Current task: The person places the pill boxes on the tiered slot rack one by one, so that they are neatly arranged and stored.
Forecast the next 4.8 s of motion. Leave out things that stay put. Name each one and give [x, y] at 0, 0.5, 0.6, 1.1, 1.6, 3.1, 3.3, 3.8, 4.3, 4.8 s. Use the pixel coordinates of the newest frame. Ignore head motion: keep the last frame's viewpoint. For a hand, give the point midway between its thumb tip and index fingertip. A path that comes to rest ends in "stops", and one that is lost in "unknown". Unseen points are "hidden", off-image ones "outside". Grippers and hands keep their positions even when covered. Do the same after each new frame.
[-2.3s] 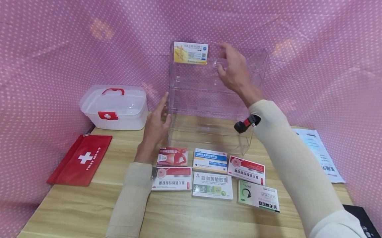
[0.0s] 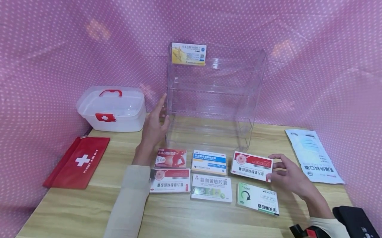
red and white pill box: [252, 167] [255, 132] [256, 118] [248, 59] [239, 41] [227, 55] stops
right hand: [263, 166] [269, 132] [271, 119] [263, 59] [253, 37] [243, 50] [243, 51] [249, 50] [228, 124] [222, 167]

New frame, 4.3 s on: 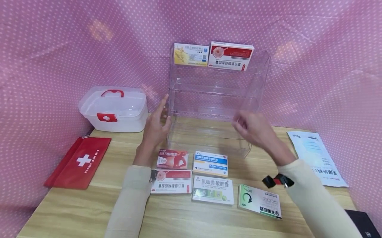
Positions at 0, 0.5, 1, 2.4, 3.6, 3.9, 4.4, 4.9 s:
blue and white pill box: [211, 164] [210, 163] [218, 167] [227, 120] [213, 78] [199, 77] [192, 77] [192, 78]
right hand: [231, 124] [224, 168] [227, 164] [240, 115] [225, 74] [211, 73] [203, 73] [215, 80]

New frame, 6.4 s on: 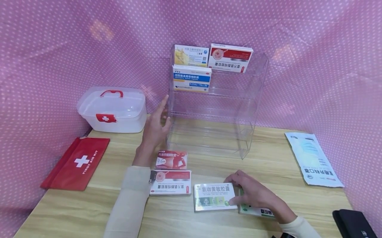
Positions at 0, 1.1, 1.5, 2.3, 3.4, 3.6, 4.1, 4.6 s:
white pill box with green picture strip: [215, 196] [245, 109] [242, 74] [231, 80] stops
right hand: [223, 193] [258, 112] [257, 75] [245, 76] [245, 78] [248, 86] [246, 164] [260, 201]

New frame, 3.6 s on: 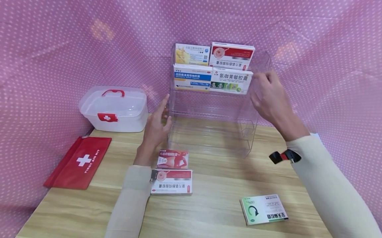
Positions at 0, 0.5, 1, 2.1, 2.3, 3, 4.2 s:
green and white pill box with circular arrow: [264, 210] [264, 210] [264, 210] [242, 177] [238, 157] [223, 96] [189, 101]
right hand: [250, 85] [247, 163] [262, 201] [250, 171] [249, 155] [236, 96] [202, 98]

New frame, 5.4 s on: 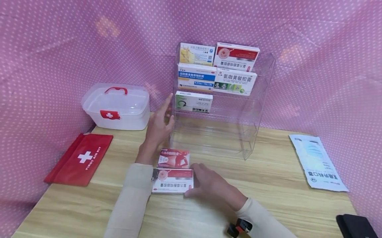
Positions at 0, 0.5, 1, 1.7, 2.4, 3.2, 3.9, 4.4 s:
red and white pill box: [173, 181] [180, 179] [210, 146] [243, 101] [237, 97] [230, 105] stops
right hand: [184, 180] [195, 175] [224, 144] [258, 101] [251, 92] [245, 102] [227, 114] [181, 163]

